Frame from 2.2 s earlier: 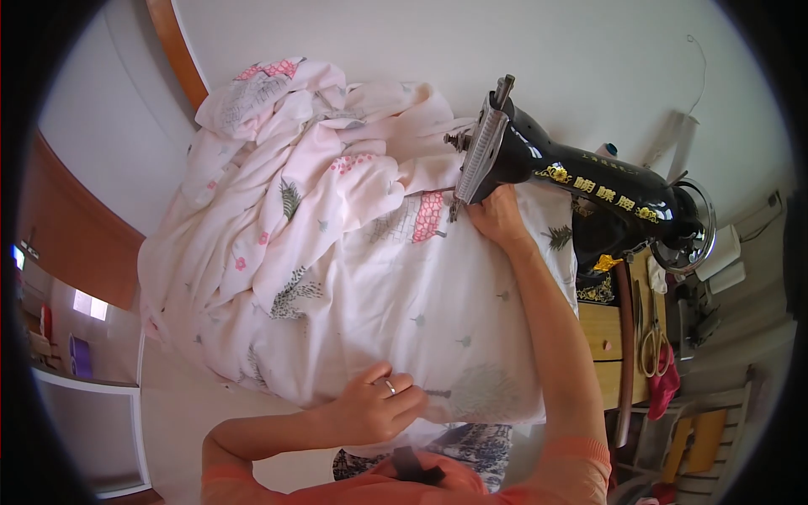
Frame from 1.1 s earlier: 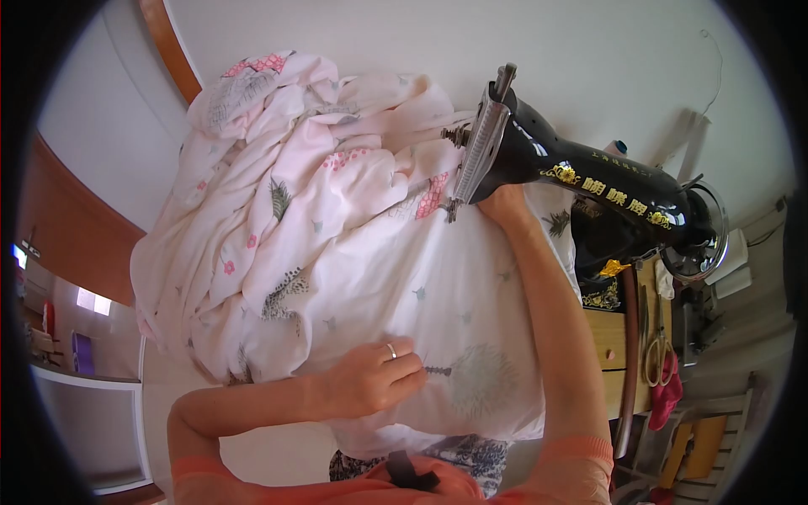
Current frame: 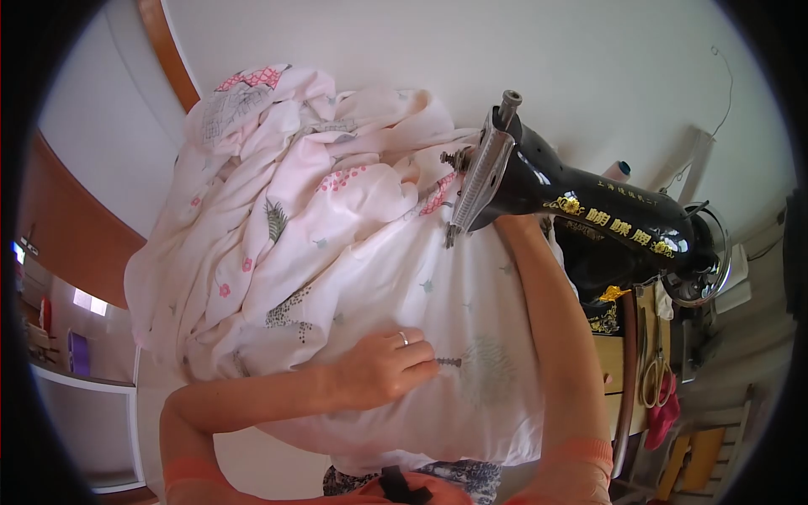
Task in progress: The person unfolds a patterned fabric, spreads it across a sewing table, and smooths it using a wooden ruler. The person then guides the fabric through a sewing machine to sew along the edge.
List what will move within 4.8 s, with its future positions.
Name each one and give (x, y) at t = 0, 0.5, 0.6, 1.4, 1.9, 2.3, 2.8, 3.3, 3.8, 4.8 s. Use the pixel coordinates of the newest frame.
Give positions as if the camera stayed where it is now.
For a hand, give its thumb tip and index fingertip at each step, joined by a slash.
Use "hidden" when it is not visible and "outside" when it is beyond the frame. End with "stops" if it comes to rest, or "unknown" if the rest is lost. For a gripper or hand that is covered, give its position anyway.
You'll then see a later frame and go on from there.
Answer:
pale pink patterned fabric: (353, 265) (355, 264) (355, 263) (351, 254) (354, 263) (357, 259) (354, 249) (353, 245) (350, 242) (351, 309)
left hand: (421, 375)/(426, 370) (422, 357)/(427, 353) (423, 354)/(427, 349) (426, 326)/(431, 322) (424, 332)/(429, 319) (424, 331)/(436, 307) (430, 314)/(441, 291) (432, 300)/(442, 277) (433, 285)/(442, 266) (431, 274)/(445, 265)
right hand: (470, 171)/(477, 146) (473, 169)/(480, 147) (473, 167)/(480, 146) (480, 168)/(486, 151) (464, 185)/(466, 171) (469, 206)/(467, 182) (463, 190)/(462, 176) (475, 181)/(476, 168) (476, 178)/(479, 166) (736, 241)/(735, 239)

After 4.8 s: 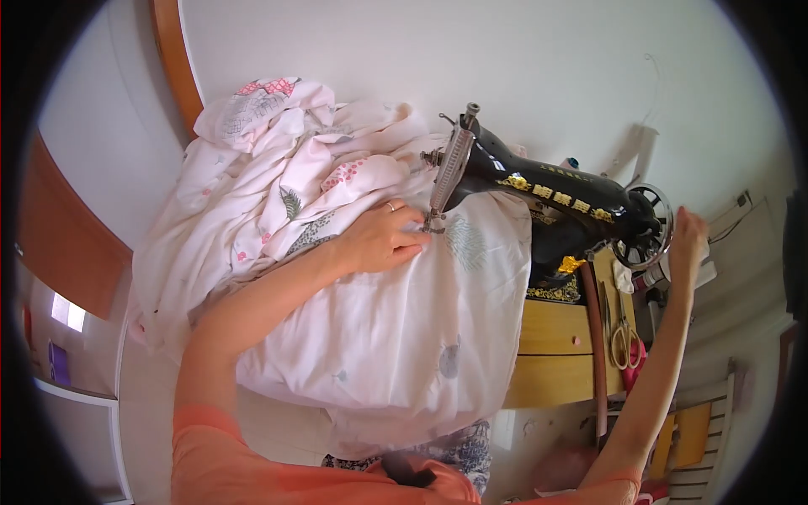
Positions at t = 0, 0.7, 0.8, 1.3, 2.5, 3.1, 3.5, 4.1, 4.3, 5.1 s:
pale pink patterned fabric: (347, 280) (364, 307) (358, 304) (394, 393) (342, 269) (342, 272) (347, 265) (361, 270) (356, 276) (341, 268)
left hand: (414, 249)/(426, 240) (220, 332)/(208, 316) (219, 326)/(210, 315) (154, 236)/(150, 230) (419, 299)/(421, 261) (480, 352)/(480, 324) (362, 231)/(358, 213) (358, 206)/(367, 199) (355, 213)/(371, 190) unknown
right hand: (677, 208)/(679, 208) (445, 433)/(446, 424) (428, 430)/(424, 423) (676, 391)/(656, 375) (524, 270)/(524, 279) (514, 260)/(519, 243) (506, 246)/(509, 233) (508, 247)/(511, 233) (505, 245)/(506, 229) (501, 196)/(505, 183)

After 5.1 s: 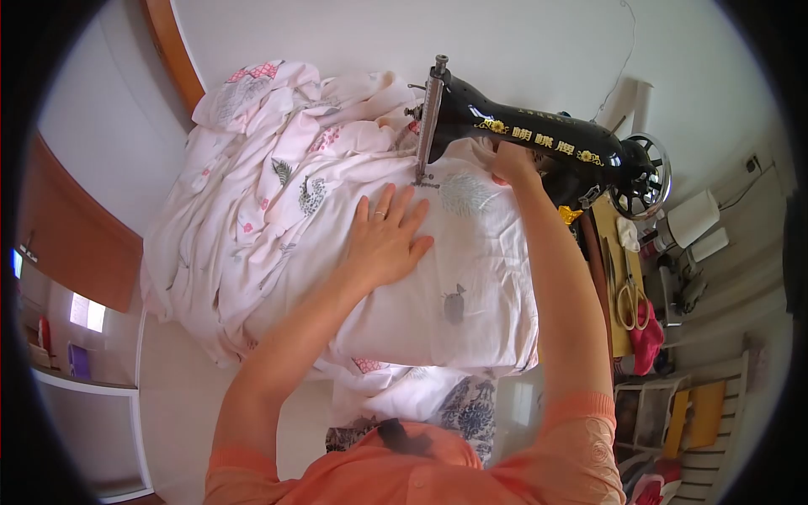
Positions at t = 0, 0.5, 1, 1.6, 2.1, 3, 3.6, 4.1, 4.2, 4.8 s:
pale pink patterned fabric: (338, 234) (337, 234) (360, 259) (392, 270) (389, 269) (384, 265) (409, 244) (411, 256) (404, 256) (343, 257)
right hand: (493, 154)/(496, 142) (446, 239)/(458, 206) (554, 326)/(558, 315) (528, 370)/(538, 374) (525, 367)/(532, 370) (538, 374)/(540, 375) (532, 371)/(532, 366) (537, 373)/(542, 376) (537, 373)/(545, 373) (550, 370)/(550, 366)

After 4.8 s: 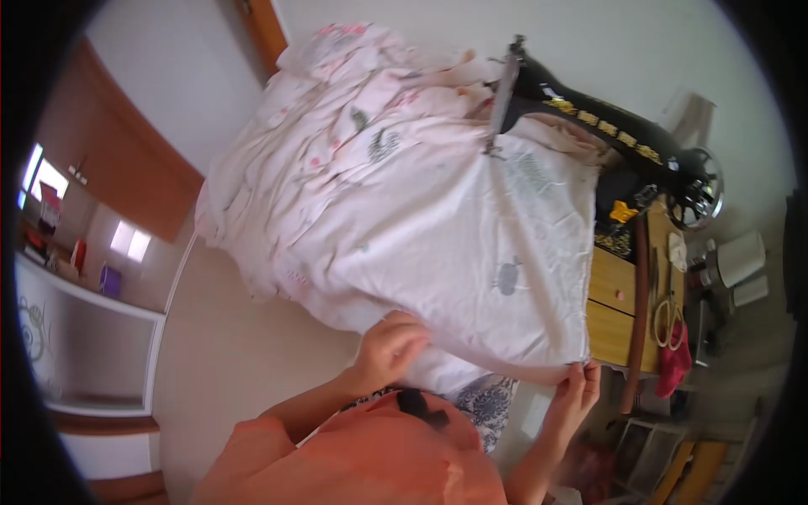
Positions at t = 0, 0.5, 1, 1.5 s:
pale pink patterned fabric: (404, 202) (375, 211) (383, 207) (384, 206)
left hand: (424, 338)/(427, 326) (345, 258)/(333, 252) (354, 258)/(342, 258) (363, 245)/(351, 246)
right hand: (578, 363)/(578, 359) (587, 361)/(585, 340) stops

